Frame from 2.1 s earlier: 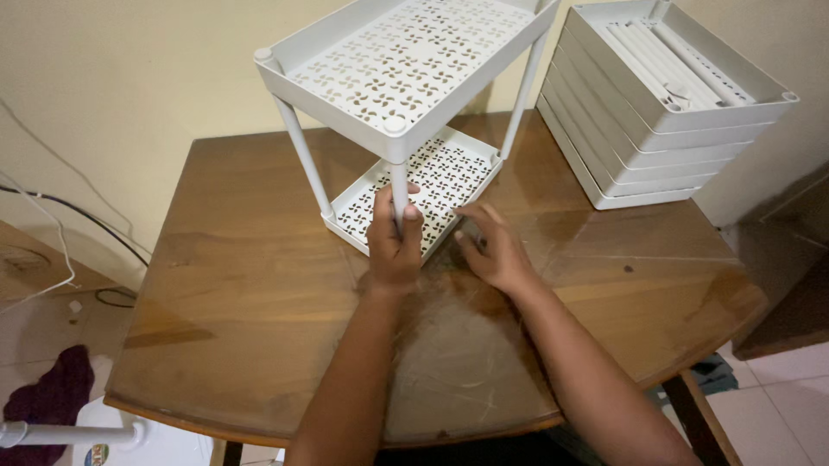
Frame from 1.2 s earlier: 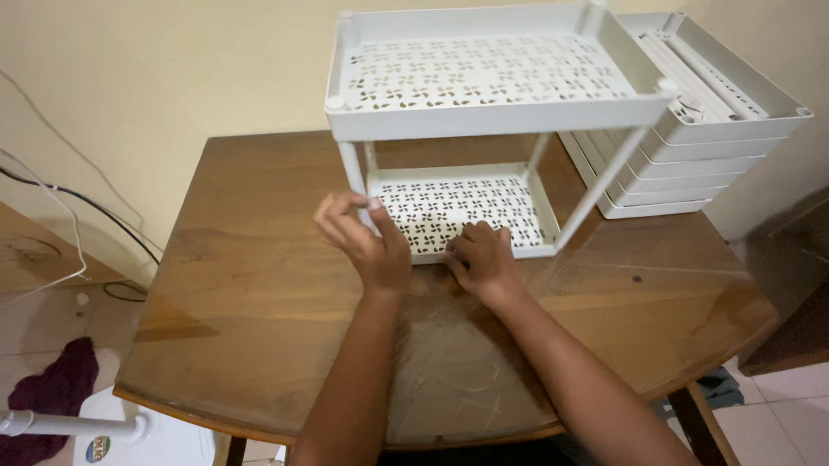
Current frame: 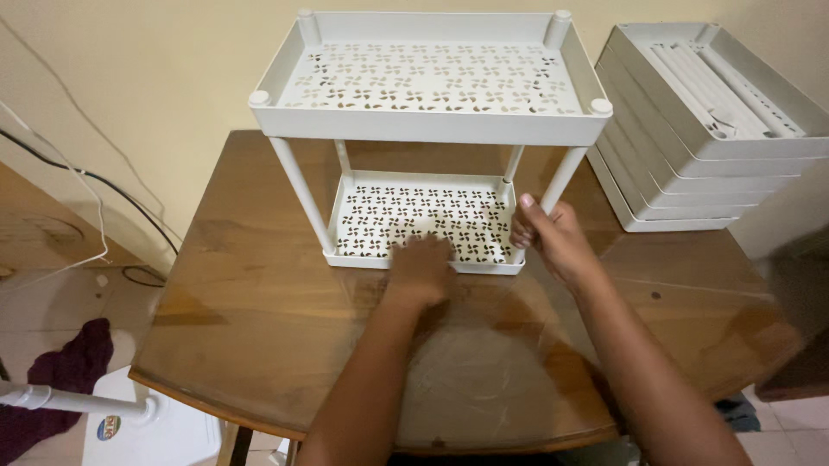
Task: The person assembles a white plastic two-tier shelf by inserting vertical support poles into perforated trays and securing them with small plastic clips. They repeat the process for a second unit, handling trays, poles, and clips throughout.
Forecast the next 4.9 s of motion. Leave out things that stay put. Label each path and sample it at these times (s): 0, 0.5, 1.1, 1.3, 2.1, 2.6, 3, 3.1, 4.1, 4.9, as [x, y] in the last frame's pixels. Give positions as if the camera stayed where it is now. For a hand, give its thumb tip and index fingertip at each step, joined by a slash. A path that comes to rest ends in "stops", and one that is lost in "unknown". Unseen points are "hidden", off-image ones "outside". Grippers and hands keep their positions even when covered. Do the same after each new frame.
white two-tier plastic shelf: [427, 149] [420, 148] [420, 149] [420, 148] [419, 149] [420, 145] [422, 141] [416, 138] [448, 134] [445, 141]
left hand: [455, 284]/[445, 264] [487, 264]/[499, 252] [486, 265]/[498, 260] [481, 271]/[500, 259] [482, 265]/[496, 256] [481, 274]/[494, 260] [504, 300]/[468, 265] [498, 292]/[463, 266] [409, 203]/[364, 200] [487, 288]/[483, 262]
right hand: [527, 197]/[533, 226] [529, 197]/[527, 230] [521, 194]/[526, 232] [523, 194]/[527, 229] [521, 195]/[524, 227] [515, 206]/[510, 229] [525, 218]/[516, 215] [535, 199]/[538, 196] [515, 227]/[511, 217] [506, 227]/[501, 226]

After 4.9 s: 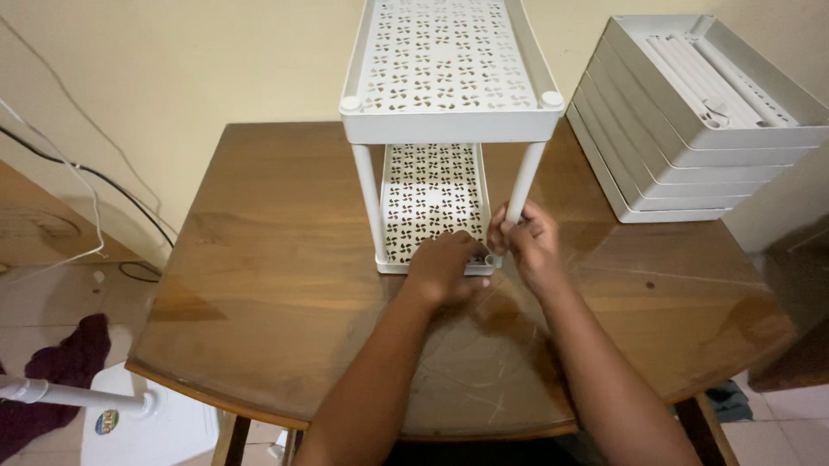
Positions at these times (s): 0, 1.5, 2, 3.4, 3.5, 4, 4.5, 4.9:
white two-tier plastic shelf: [443, 136] [440, 137] [446, 141] [439, 151] [437, 148] [439, 148] [436, 150] [441, 156]
left hand: [485, 284]/[481, 257] [466, 284]/[474, 257] [487, 276]/[478, 272] [379, 104]/[380, 121] [381, 103]/[378, 124] [365, 109]/[379, 128] [344, 114]/[372, 134] [395, 158]/[362, 109]
right hand: [504, 222]/[499, 221] [488, 203]/[494, 232] [538, 218]/[528, 192] [553, 126]/[535, 135] [556, 124]/[537, 134] [566, 130]/[539, 136] [557, 131]/[539, 134] [534, 155]/[540, 116]

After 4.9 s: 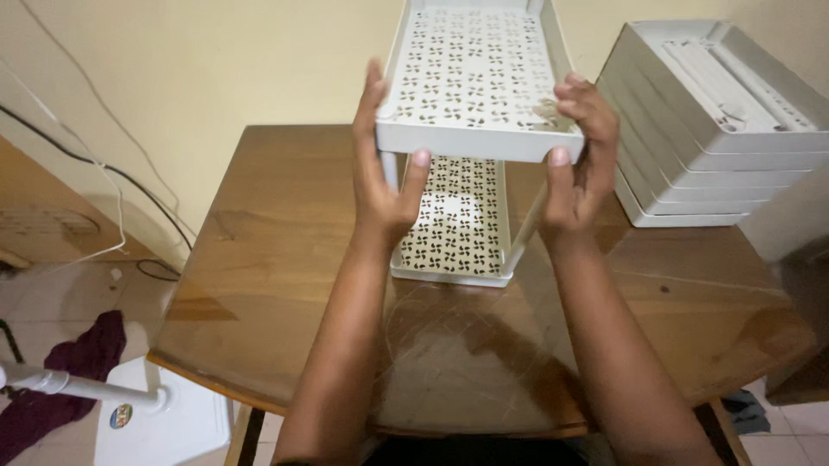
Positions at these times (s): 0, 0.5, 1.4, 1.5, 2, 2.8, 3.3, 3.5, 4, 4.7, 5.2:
white two-tier plastic shelf: [464, 145] [468, 134] [484, 128] [485, 125] [473, 130] [464, 133] [463, 132] [461, 129] [435, 150] stops
left hand: [418, 146]/[387, 97] [405, 190]/[388, 168] [477, 240]/[476, 219] [473, 232]/[472, 209] [439, 266]/[444, 245] [469, 274]/[480, 249] [470, 273]/[479, 251] [468, 274]/[478, 251] [458, 244]/[445, 259] [465, 256]/[464, 238] [464, 255]/[464, 236]
right hand: [557, 145]/[564, 106] [506, 213]/[492, 192] [439, 265]/[441, 252] [460, 263]/[460, 246] [488, 228]/[499, 235] [637, 114]/[651, 94] [650, 105]/[649, 105] [649, 103]/[648, 103] [643, 137]/[639, 105] [637, 80]/[611, 90] [639, 82]/[620, 95]

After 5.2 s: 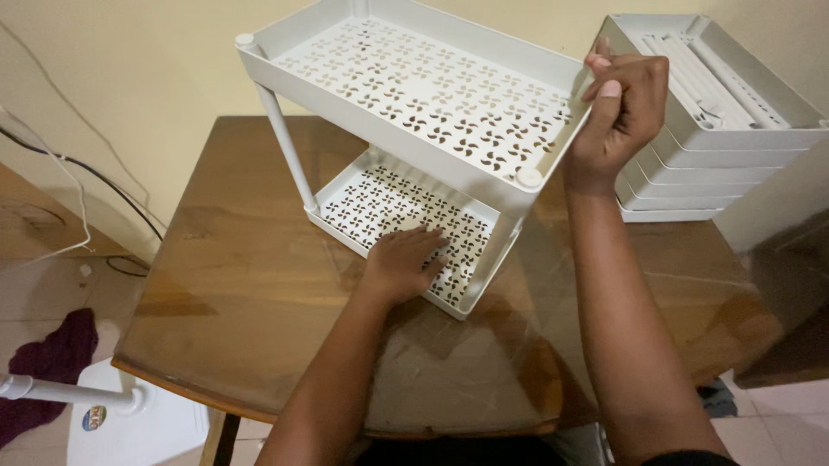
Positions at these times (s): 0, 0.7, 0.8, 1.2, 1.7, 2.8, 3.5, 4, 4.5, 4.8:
white two-tier plastic shelf: [408, 155] [407, 154] [408, 156] [416, 144] [442, 127] [391, 110] [320, 99] [273, 94] [264, 87] [264, 82]
left hand: [445, 259]/[445, 240] [443, 258]/[443, 243] [443, 260]/[442, 244] [445, 265]/[449, 251] [411, 256]/[414, 243] [390, 240]/[379, 216] [323, 218]/[309, 202] [276, 188]/[260, 182] [265, 176]/[244, 167] [266, 174]/[246, 165]
right hand: [610, 85]/[591, 99] [493, 243]/[492, 225] [465, 276]/[469, 256] [503, 223]/[503, 219] [510, 218]/[523, 212] [462, 227]/[475, 210] [393, 200]/[407, 184] [335, 182]/[349, 169] [321, 168]/[336, 156] [319, 164]/[332, 149]

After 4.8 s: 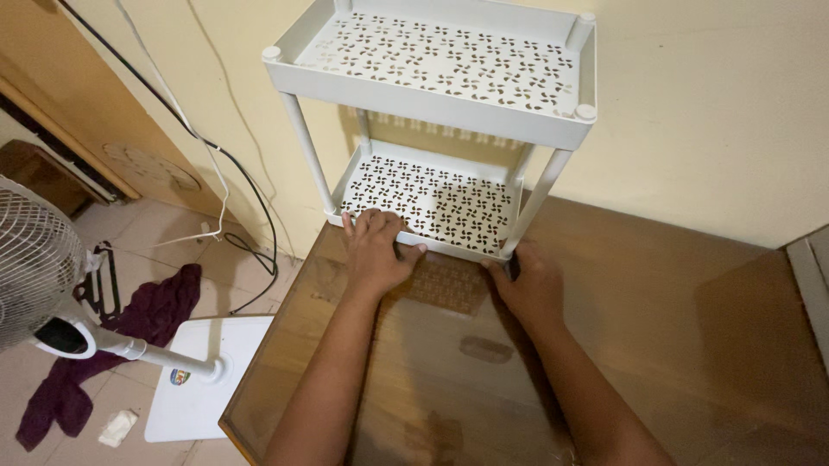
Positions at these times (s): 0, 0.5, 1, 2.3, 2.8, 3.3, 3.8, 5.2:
left hand: [423, 248]/[406, 232] [419, 243]/[395, 206] [498, 315]/[496, 301] [754, 377]/[747, 363] [726, 373]/[719, 361] [718, 369]/[714, 357] [721, 375]/[718, 362] [731, 376]/[728, 365]
right hand: [485, 261]/[502, 246] [488, 267]/[511, 247] [531, 304]/[541, 290] [745, 377]/[743, 372] [770, 381]/[776, 379] outside outside outside

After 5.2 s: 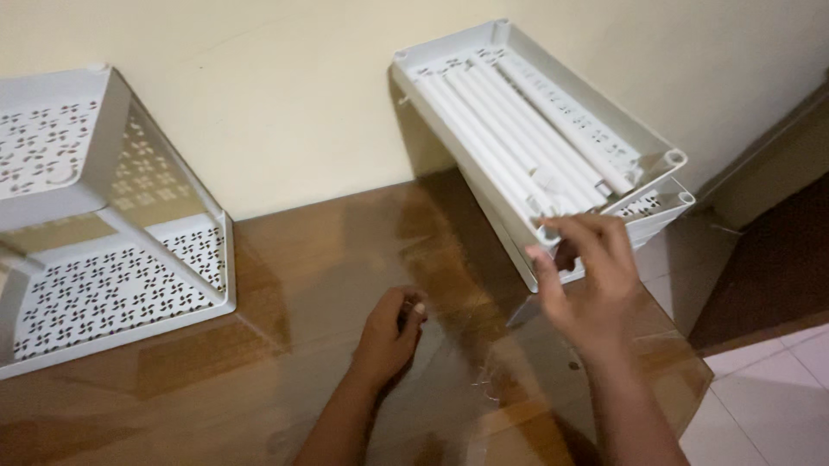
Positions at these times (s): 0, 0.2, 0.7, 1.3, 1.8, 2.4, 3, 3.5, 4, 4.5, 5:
white perforated tray with poles and clips: [528, 132] [461, 167] [382, 245] [421, 255] [437, 253] [437, 264] stops
empty white perforated tray: [641, 207] [641, 207] [641, 207] [641, 207] [641, 207] [574, 151] [552, 131] [435, 158] [365, 243] [310, 310] [315, 307]
left hand: [420, 308]/[421, 297] [389, 287]/[396, 272] [362, 282]/[340, 247] [404, 299]/[383, 267] [403, 304]/[396, 270] [431, 331]/[429, 296] [427, 329]/[420, 292] [431, 326]/[426, 287] [336, 294]/[329, 267] [284, 328]/[279, 294] [275, 332]/[265, 290]
right hand: [531, 249]/[544, 228] [488, 286]/[498, 263] [403, 344]/[413, 322] [411, 343]/[425, 326] [436, 314]/[449, 290] [553, 236]/[571, 215] [553, 236]/[561, 221] [500, 282]/[507, 273] [407, 348]/[411, 336] [392, 367]/[397, 349] [409, 329]/[411, 321]

